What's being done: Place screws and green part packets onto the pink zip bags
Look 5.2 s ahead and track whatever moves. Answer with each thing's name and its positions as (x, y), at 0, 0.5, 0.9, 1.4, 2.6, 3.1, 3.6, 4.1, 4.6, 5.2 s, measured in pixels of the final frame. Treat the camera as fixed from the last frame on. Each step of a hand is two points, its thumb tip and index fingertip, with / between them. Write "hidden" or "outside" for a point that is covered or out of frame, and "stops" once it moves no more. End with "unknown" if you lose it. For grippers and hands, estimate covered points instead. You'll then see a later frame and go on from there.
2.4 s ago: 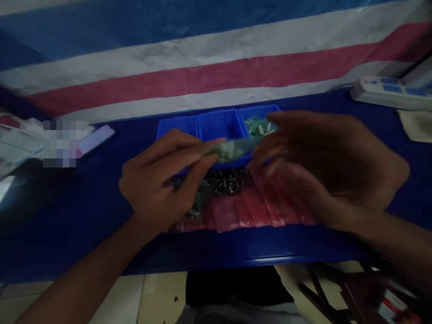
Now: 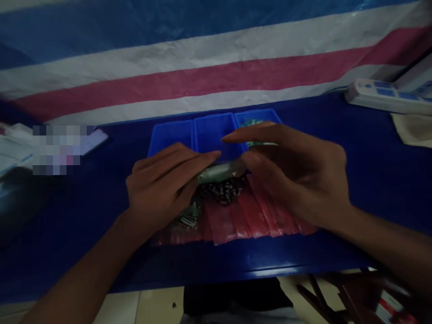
green packet of white parts: (221, 171) (220, 184) (231, 175) (220, 174) (264, 142) stops
green packet of white parts: (189, 217) (189, 217) (189, 217) (189, 217) (189, 217) (189, 217) (189, 217) (189, 217) (166, 222) (222, 149)
left hand: (202, 167)/(233, 158) (219, 169)/(224, 143) (215, 172)/(243, 159) (227, 159)/(220, 131) (87, 62)/(93, 17) unknown
right hand: (240, 155)/(227, 138) (244, 177)/(221, 179) (243, 160)/(238, 142) (238, 196)/(228, 179) unknown

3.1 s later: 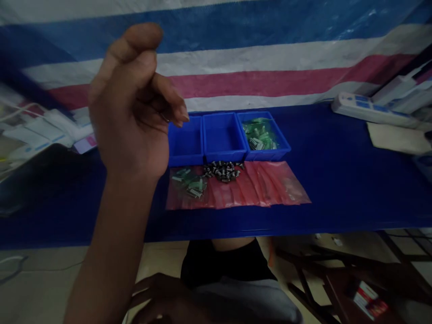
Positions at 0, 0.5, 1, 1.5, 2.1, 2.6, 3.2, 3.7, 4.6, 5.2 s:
green packet of white parts: (194, 186) (194, 186) (194, 186) (183, 181) (226, 133) (247, 143) (262, 111) (228, 141) (251, 118) (252, 122)
left hand: (152, 61)/(160, 41) (224, 147)/(223, 141) (219, 151)/(220, 149) (204, 130)/(222, 117) (219, 141)/(221, 121) (220, 140)/(240, 125) (212, 151)/(237, 145) (227, 155)/(245, 125) (199, 115)/(205, 113) (195, 120)/(205, 120)
right hand: outside/(127, 312) (201, 191)/(201, 193) (192, 197)/(184, 198) (196, 180)/(188, 188) (235, 155)/(229, 134) (253, 139)/(248, 144) (254, 122)/(267, 117) (236, 150)/(232, 134) (252, 110)/(247, 108) (248, 127)/(240, 119)

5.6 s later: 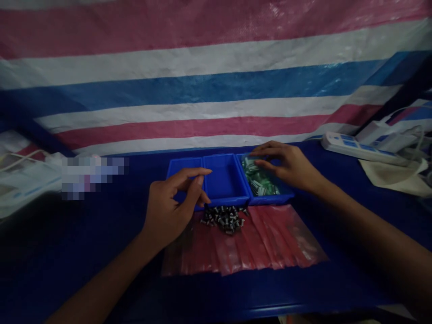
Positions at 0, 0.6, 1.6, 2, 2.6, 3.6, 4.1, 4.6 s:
green packet of white parts: hidden (184, 234) (243, 200) (240, 197) (239, 197) (244, 198) (241, 196) (248, 185)
left hand: (203, 176)/(213, 174) (199, 169)/(207, 167) (242, 213)/(252, 201) (230, 192)/(229, 167) (226, 189)/(229, 166) (223, 197)/(254, 178) (235, 196)/(238, 198) (228, 193)/(231, 186)
right hand: (256, 159)/(249, 155) (243, 189)/(235, 183) (250, 185)/(250, 182) (248, 202)/(248, 181) (253, 207)/(258, 174) (243, 208)/(248, 168) (252, 197)/(244, 181) (264, 180)/(247, 174)

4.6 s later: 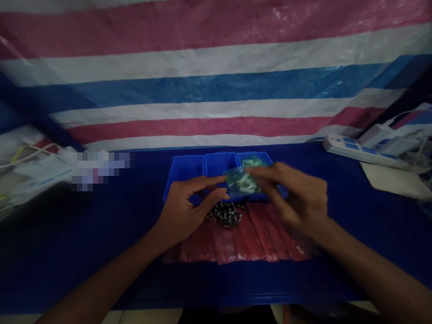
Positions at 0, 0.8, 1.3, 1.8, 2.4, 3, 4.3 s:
green packet of white parts: (244, 181) (257, 175) (261, 176) stops
small black and silver screw: hidden hidden hidden (235, 215) (237, 191) (215, 169) (215, 169)
left hand: (226, 188)/(229, 182) (218, 197)/(217, 186) (217, 201)/(221, 189) (219, 199)/(222, 191) (220, 202)/(223, 191) (218, 198)/(220, 186) (216, 197)/(219, 185)
right hand: (260, 177)/(244, 171) (256, 177)/(247, 168) (233, 223)/(226, 224) (248, 217)/(239, 231) (245, 186)/(235, 174) (244, 221)/(234, 224) (241, 218)/(235, 225)

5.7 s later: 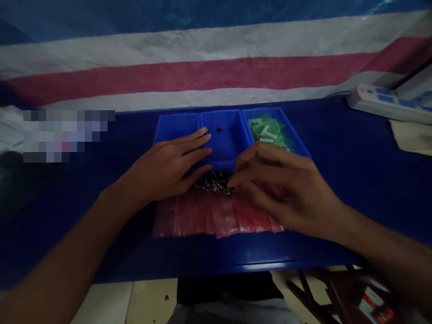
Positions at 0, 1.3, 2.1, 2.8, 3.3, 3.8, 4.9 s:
small black and silver screw: hidden hidden hidden (244, 163) (213, 128) stops
right hand: (241, 180)/(226, 189) (226, 196)/(216, 197) (225, 198)/(215, 196) (237, 162)/(247, 170) (226, 190)/(225, 196) (237, 183)/(228, 196) (232, 191)/(222, 197)

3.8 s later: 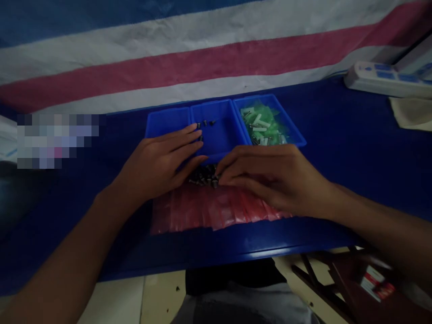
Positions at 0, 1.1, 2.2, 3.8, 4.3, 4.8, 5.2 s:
right hand: (228, 178)/(220, 190) (226, 185)/(217, 192) (228, 183)/(216, 184) (225, 180)/(217, 182) (220, 175)/(224, 180) (235, 176)/(224, 181) (232, 176)/(227, 184)

